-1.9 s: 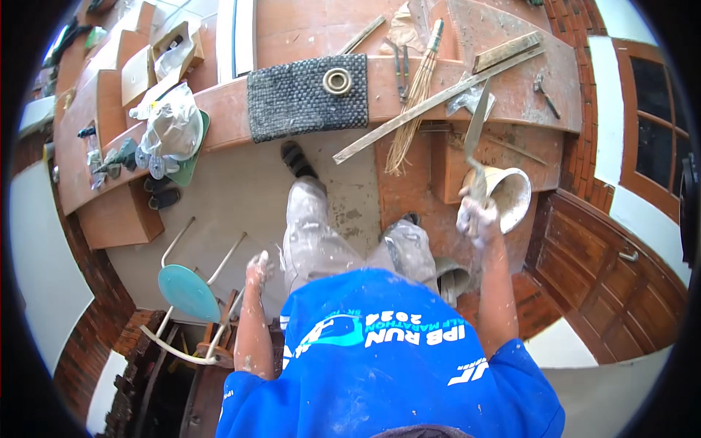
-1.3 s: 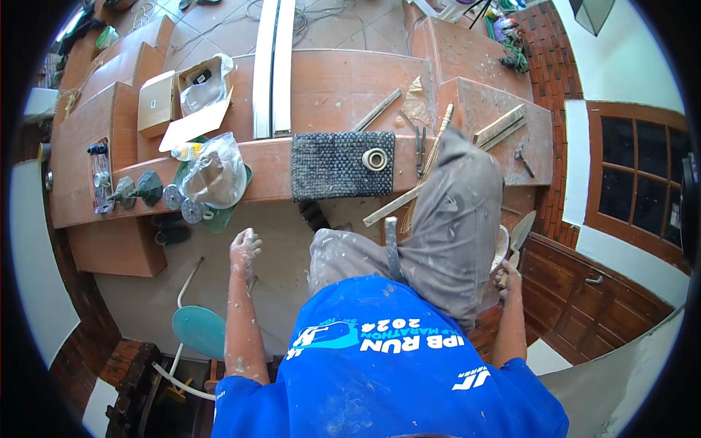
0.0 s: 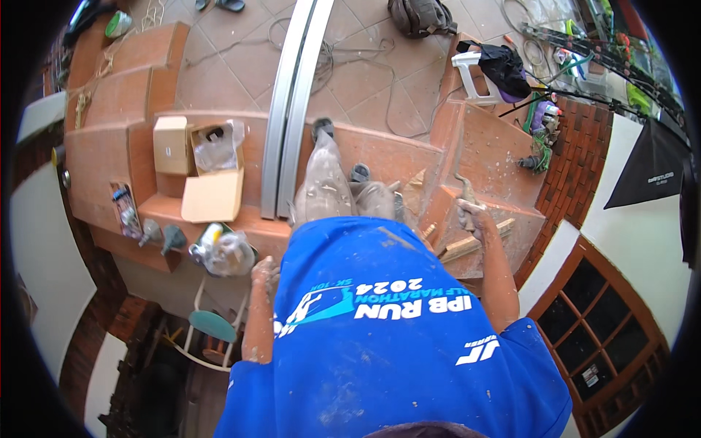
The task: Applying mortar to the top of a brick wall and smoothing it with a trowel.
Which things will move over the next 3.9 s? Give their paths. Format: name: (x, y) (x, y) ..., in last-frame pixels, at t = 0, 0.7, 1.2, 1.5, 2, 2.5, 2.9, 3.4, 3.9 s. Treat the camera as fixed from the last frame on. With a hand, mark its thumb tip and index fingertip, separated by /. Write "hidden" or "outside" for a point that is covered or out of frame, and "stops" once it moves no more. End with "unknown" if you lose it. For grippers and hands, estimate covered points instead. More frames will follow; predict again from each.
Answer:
pointed steel trowel: (466, 192) (465, 100) (481, 26) (478, 5) outside outside outside hidden hidden
left hand: (271, 257)/(271, 257) (261, 61)/(260, 66) unknown
right hand: (461, 206)/(458, 204) (456, 118)/(458, 122) (475, 37)/(474, 41) (473, 18)/(472, 22) outside outside outside unknown

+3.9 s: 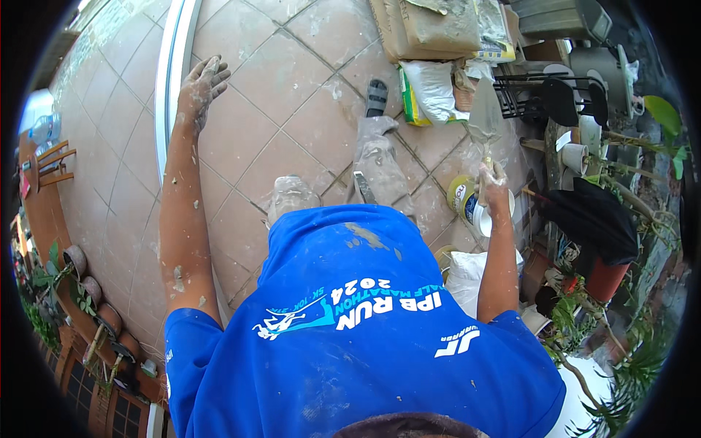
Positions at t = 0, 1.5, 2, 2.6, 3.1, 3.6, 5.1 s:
pointed steel trowel: (484, 126) (449, 14) (444, 9) (442, 8) (446, 3) outside (199, 202)
left hand: (214, 60)/(217, 59) (341, 74)/(337, 81) (330, 79)/(324, 88) (343, 71)/(337, 80) (344, 85)/(339, 91) (341, 98)/(337, 103) (358, 244)/(358, 237)
right hand: (480, 166)/(480, 166) (449, 19)/(451, 22) (444, 11)/(441, 15) (449, 14)/(445, 19) (456, 17)/(453, 21) (462, 13)/(459, 17) (201, 180)/(208, 178)

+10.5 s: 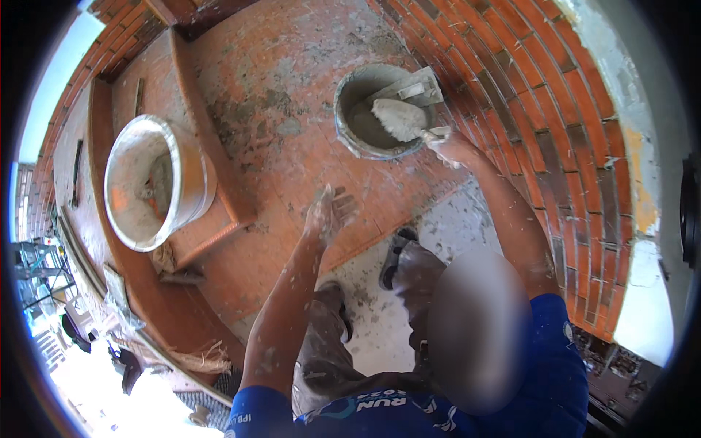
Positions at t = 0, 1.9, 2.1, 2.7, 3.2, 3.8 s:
pointed steel trowel: (405, 123) (432, 145) (415, 155) (439, 168) (453, 178) (413, 167)
flat rectangular plastering float: (410, 91) (390, 173) (375, 152) (379, 164) (374, 146) (369, 167)
left hand: (328, 184)/(343, 188) (390, 162)/(397, 166) (391, 164)/(392, 161) (379, 159)/(390, 161) (371, 152)/(377, 156) (357, 161)/(368, 168)
right hand: (423, 135)/(431, 146) (441, 207)/(450, 180) (427, 210)/(430, 186) (466, 197)/(450, 199) (486, 244)/(486, 216) (456, 226)/(447, 198)

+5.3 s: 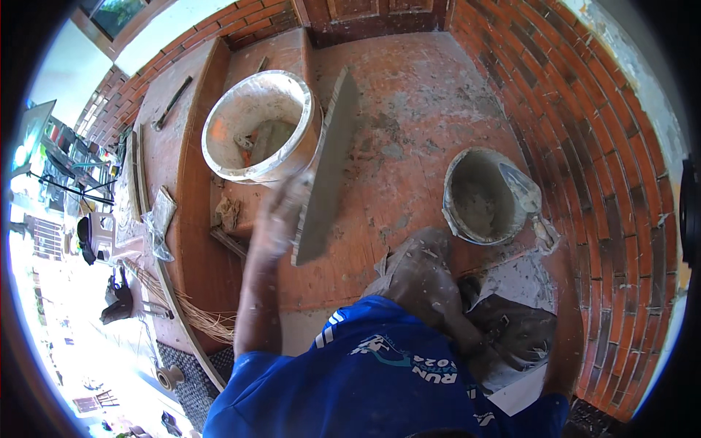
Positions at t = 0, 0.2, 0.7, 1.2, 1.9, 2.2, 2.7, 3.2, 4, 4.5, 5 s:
pointed steel trowel: (526, 197) (523, 190) (551, 179) (563, 229) (518, 257) (490, 236) (490, 242) (523, 219) (531, 226) (490, 242) (497, 244)
small grey mortar bucket: (484, 197) (484, 197) (484, 197) (476, 194) (507, 230) (506, 227) (508, 225) stops
flat rectangular plastering float: (323, 166) (232, 133) (251, 136) stops
left hand: (302, 185)/(301, 172) (207, 137)/(209, 132) (309, 145)/(308, 138) (443, 159)/(444, 161) (505, 199)/(499, 188) (497, 202)/(491, 190) (503, 198)/(498, 186) (505, 197)/(499, 184) (521, 204)/(515, 192) (513, 199)/(508, 187) (520, 193)/(515, 183)
right hand: (542, 242)/(552, 232) (537, 233)/(544, 216) (558, 232)/(565, 219) (567, 279)/(579, 263) (521, 279)/(523, 281) (508, 248)/(494, 251) (509, 258)/(496, 259) (523, 248)/(526, 234) (528, 254)/(529, 245) (499, 258)/(492, 266) (509, 278)/(513, 261)

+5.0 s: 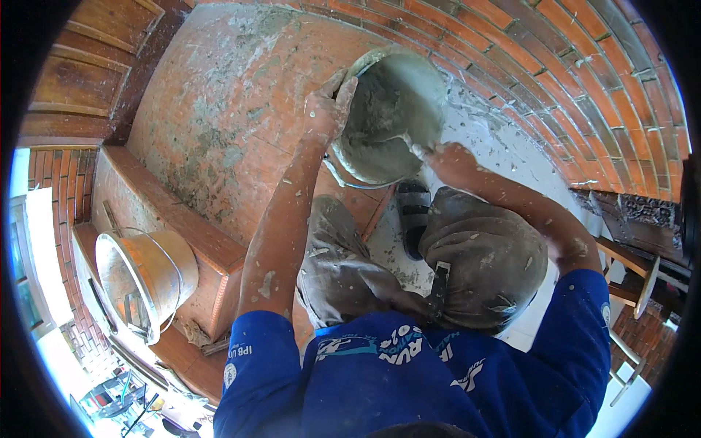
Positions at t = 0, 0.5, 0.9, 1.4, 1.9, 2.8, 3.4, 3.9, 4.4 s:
pointed steel trowel: (394, 138) (374, 126) (402, 88) (436, 81) (434, 109) (415, 87) (377, 112) (411, 104) (501, 119)
small grey mortar bucket: (386, 115) (380, 109) (389, 116) (397, 108) (399, 115) (398, 115) (379, 113) (374, 114) (370, 104)
left hand: (353, 79)/(342, 72) (341, 70)/(332, 67) (370, 72)/(354, 70) (370, 62)/(358, 55) (376, 72)/(363, 62) (368, 80)/(352, 73) (341, 78)/(333, 72) (341, 78)/(334, 72) (331, 61)/(327, 59)
right hand: (439, 157)/(428, 137) (401, 149)/(391, 131) (441, 120)/(432, 108) (503, 137)/(497, 105) (490, 148)/(496, 121) (430, 132)/(430, 117) (420, 143)/(407, 121) (475, 142)/(458, 116) (543, 156)/(541, 138)

